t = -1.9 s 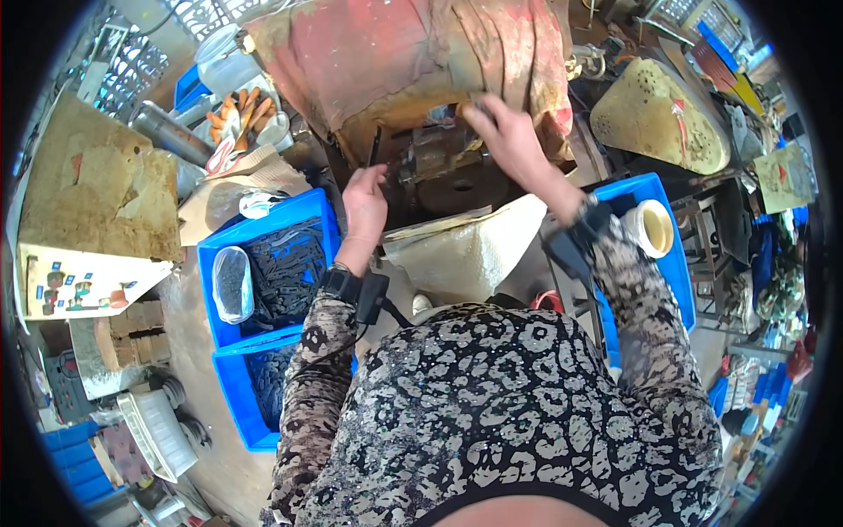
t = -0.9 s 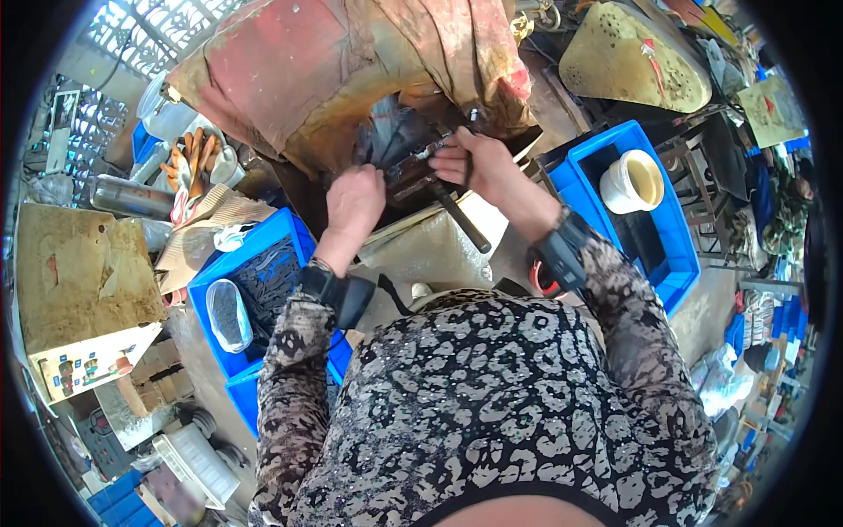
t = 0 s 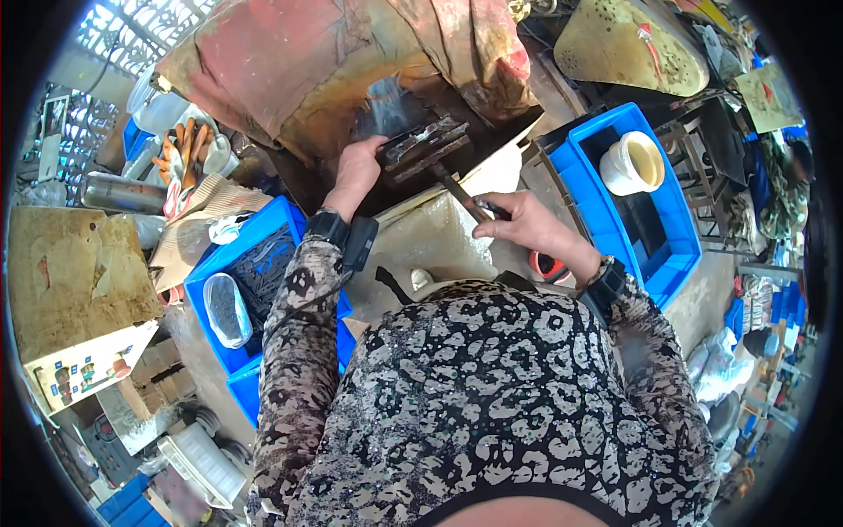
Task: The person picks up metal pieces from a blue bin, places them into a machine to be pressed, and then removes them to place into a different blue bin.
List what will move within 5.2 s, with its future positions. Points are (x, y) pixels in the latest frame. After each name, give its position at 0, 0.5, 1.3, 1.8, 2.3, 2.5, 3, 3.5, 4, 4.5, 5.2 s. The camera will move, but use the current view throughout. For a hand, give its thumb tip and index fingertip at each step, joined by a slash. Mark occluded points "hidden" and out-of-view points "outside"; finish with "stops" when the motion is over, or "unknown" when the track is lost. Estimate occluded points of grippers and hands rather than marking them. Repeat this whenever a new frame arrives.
hinged metal clamp with lever handle: (436, 167) (437, 168) (392, 96) stops
bunch of dark metal strips with shiny tips: (493, 209) (489, 235) (401, 35) outside (465, 96) (474, 113) (469, 127) (459, 125) (378, 132) (419, 122) (413, 159)
flat dark metal strip: hidden hidden hidden hidden hidden hidden hidden (263, 283) (328, 178) (334, 177) (358, 146)
left hand: (365, 153)/(382, 135) (374, 159)/(393, 146) (298, 257)/(292, 240) (323, 310)/(319, 295) (290, 295)/(290, 289) (302, 287)/(300, 285) (303, 284)/(299, 288) (267, 277)/(269, 270) (337, 193)/(344, 182) (346, 190)/(336, 166) (364, 169)/(367, 142)
right hand: (476, 231)/(472, 212) (483, 246)/(476, 230) (382, 52)/(386, 44) (347, 18)/(359, 8) (452, 104)/(456, 88) (461, 121)/(463, 108) (461, 133)/(464, 124) (448, 134)/(450, 123) (370, 159)/(373, 155) (402, 149)/(405, 147) (396, 185)/(397, 175)

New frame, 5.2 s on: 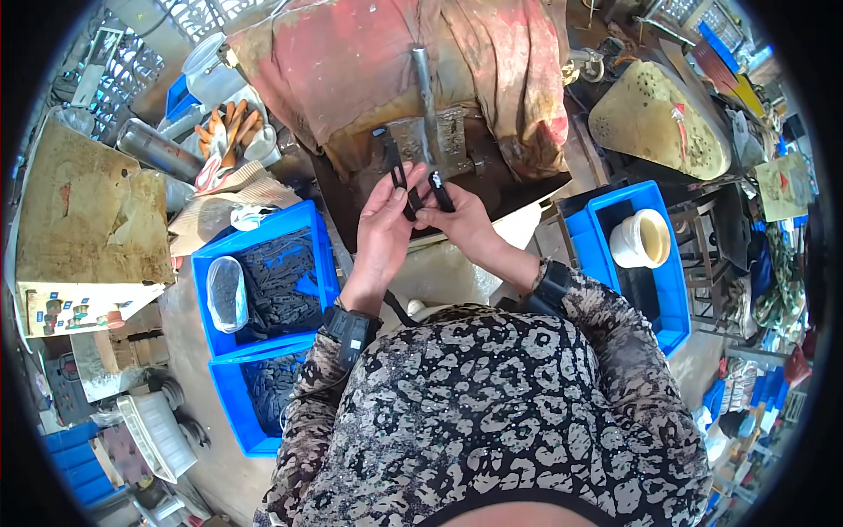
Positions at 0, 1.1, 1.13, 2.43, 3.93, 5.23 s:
hinged metal clamp with lever handle: (429, 132) (429, 132) (429, 132) (443, 127) (407, 141) (398, 151)
bunch of dark metal strips with shiny tips: (441, 192) (473, 86) (469, 78) (430, 38) (375, 50) (372, 65)
flat dark metal strip: (396, 169) (378, 178) (384, 178) (387, 183) (349, 182) (346, 197)
left hand: (399, 190)/(406, 167) (381, 212)/(392, 192) (378, 211)/(390, 191) (389, 215)/(397, 194) (350, 218)/(357, 200) (350, 223)/(356, 207)
right hand: (421, 212)/(424, 203) (453, 103)/(460, 103) (450, 91)/(458, 90) (417, 47)/(434, 39) (372, 62)/(381, 53) (371, 75)/(382, 68)

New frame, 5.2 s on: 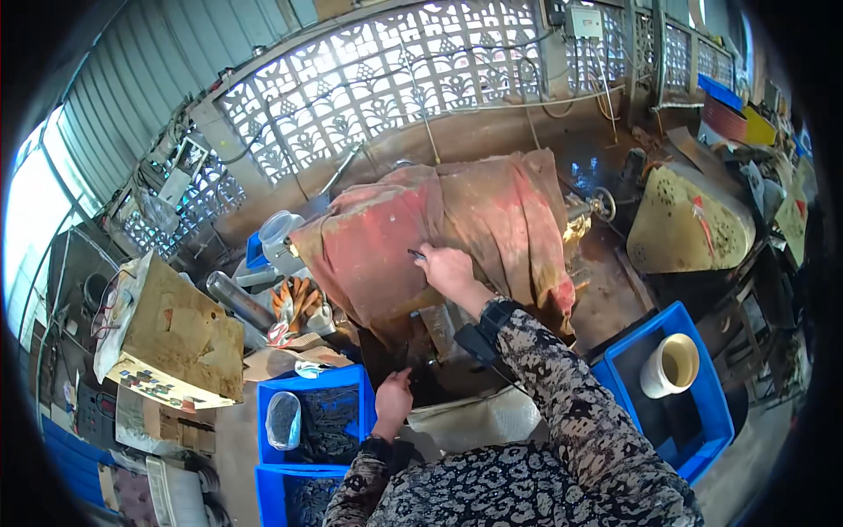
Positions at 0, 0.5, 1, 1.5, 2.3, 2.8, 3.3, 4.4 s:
hinged metal clamp with lever handle: (448, 323) (446, 323) (451, 324) (454, 317) (455, 319) (460, 317) (482, 371) (484, 381)
bunch of dark metal strips with shiny tips: (418, 254) (421, 253) (424, 252) (423, 244) (424, 241) (441, 253) (505, 432) (514, 342)
flat dark metal strip: (402, 362) (409, 359) (409, 359) (409, 356) (410, 354) (405, 349) (427, 340) (460, 332)
left hand: (404, 384)/(410, 371) (409, 382)/(413, 371) (410, 382)/(415, 371) (407, 383)/(414, 370) (410, 381)/(416, 369) (407, 372)/(414, 360) (428, 358)/(430, 351) (448, 375)/(456, 349)
right hand: (418, 263)/(426, 256) (422, 262)/(431, 255) (423, 261)/(433, 254) (421, 254)/(430, 247) (424, 251)/(430, 241) (433, 269)/(440, 260) (501, 428)/(499, 421) (503, 333)/(501, 339)

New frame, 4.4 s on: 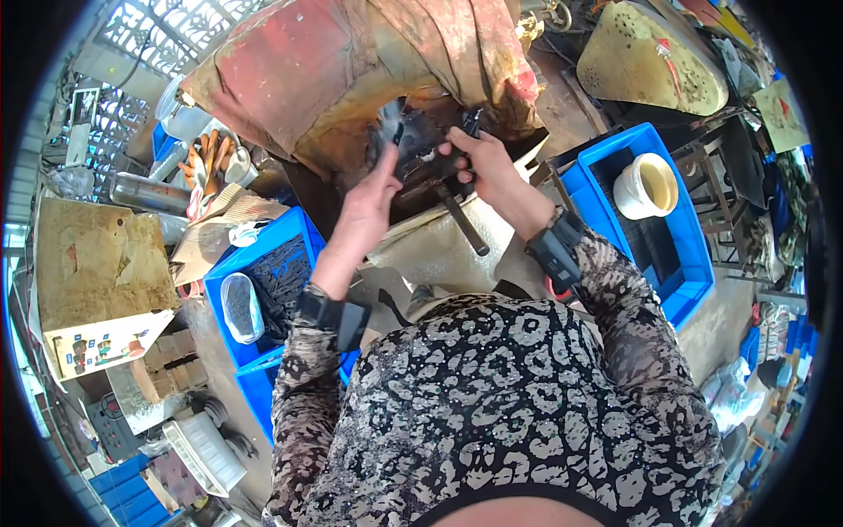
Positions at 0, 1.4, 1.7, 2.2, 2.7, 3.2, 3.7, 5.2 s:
hinged metal clamp with lever handle: (440, 188) (441, 185) (440, 185) (402, 132) (400, 114) stops
bunch of dark metal strips with shiny tips: (468, 138) (480, 256) (479, 260) (410, 75) (384, 34) (417, 67) (442, 81) (457, 140)
flat dark metal strip: (398, 132) (414, 165) (417, 164) hidden hidden hidden hidden hidden
flat dark metal strip: hidden (389, 154) (373, 157) (333, 182) (344, 183) stops
left hand: (394, 188)/(397, 153) (384, 178)/(397, 167) (375, 180)/(387, 166) (346, 216)/(351, 188) (358, 218)/(366, 195) (343, 209)/(335, 170) (343, 210)/(351, 186) (346, 207)/(353, 196)
right hand: (452, 128)/(451, 137) (473, 268)/(466, 246) (477, 264)/(467, 245) (387, 99)/(388, 88) (367, 55)/(365, 46) (404, 76)/(397, 71) (436, 94)/(425, 82) (467, 158)/(465, 151)

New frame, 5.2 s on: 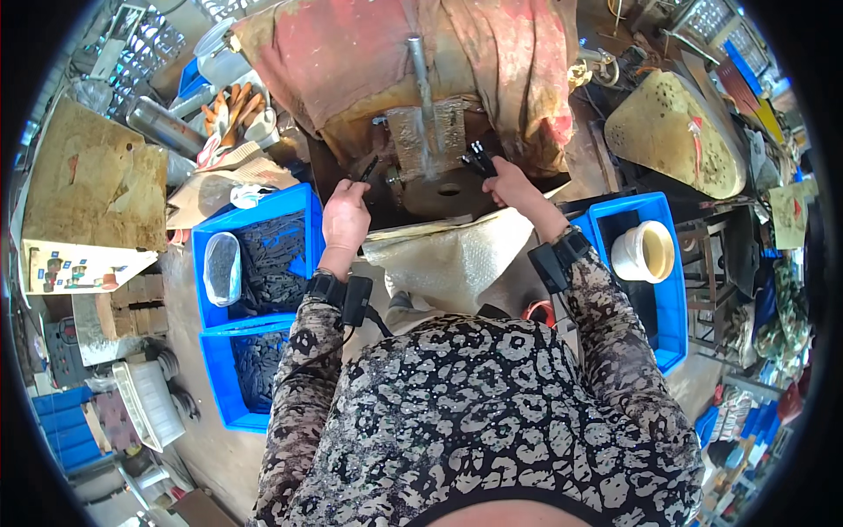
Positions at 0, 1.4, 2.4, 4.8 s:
bunch of dark metal strips with shiny tips: (481, 162) (434, 30) (425, 26) (423, 27)
right hand: (486, 182)/(485, 174) (418, 44)/(432, 39) (414, 42)/(423, 37) (414, 42)/(422, 40)

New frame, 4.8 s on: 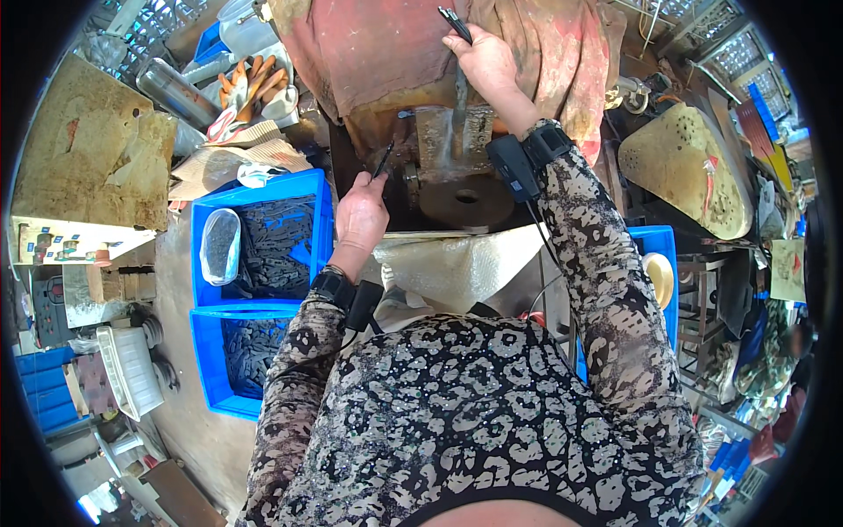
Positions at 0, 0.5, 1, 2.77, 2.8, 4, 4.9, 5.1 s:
hinged metal clamp with lever handle: (458, 128) (458, 127) (456, 127) (465, 192) (466, 192) (461, 209) stops
bunch of dark metal strips with shiny tips: (457, 26) (455, 25) (451, 25) (487, 253) (485, 259) (511, 188) (472, 289) (471, 291)
flat dark metal strip: (382, 162) (380, 162) (379, 161) (400, 145) (399, 146) (430, 141) (441, 165) (443, 167)
right hand: (446, 40)/(454, 39) (445, 41)/(452, 39) (440, 39)/(449, 35) (474, 252)/(479, 236) (474, 262)/(479, 247) (497, 187)/(495, 188) (469, 298)/(467, 279) (471, 301)/(467, 279)

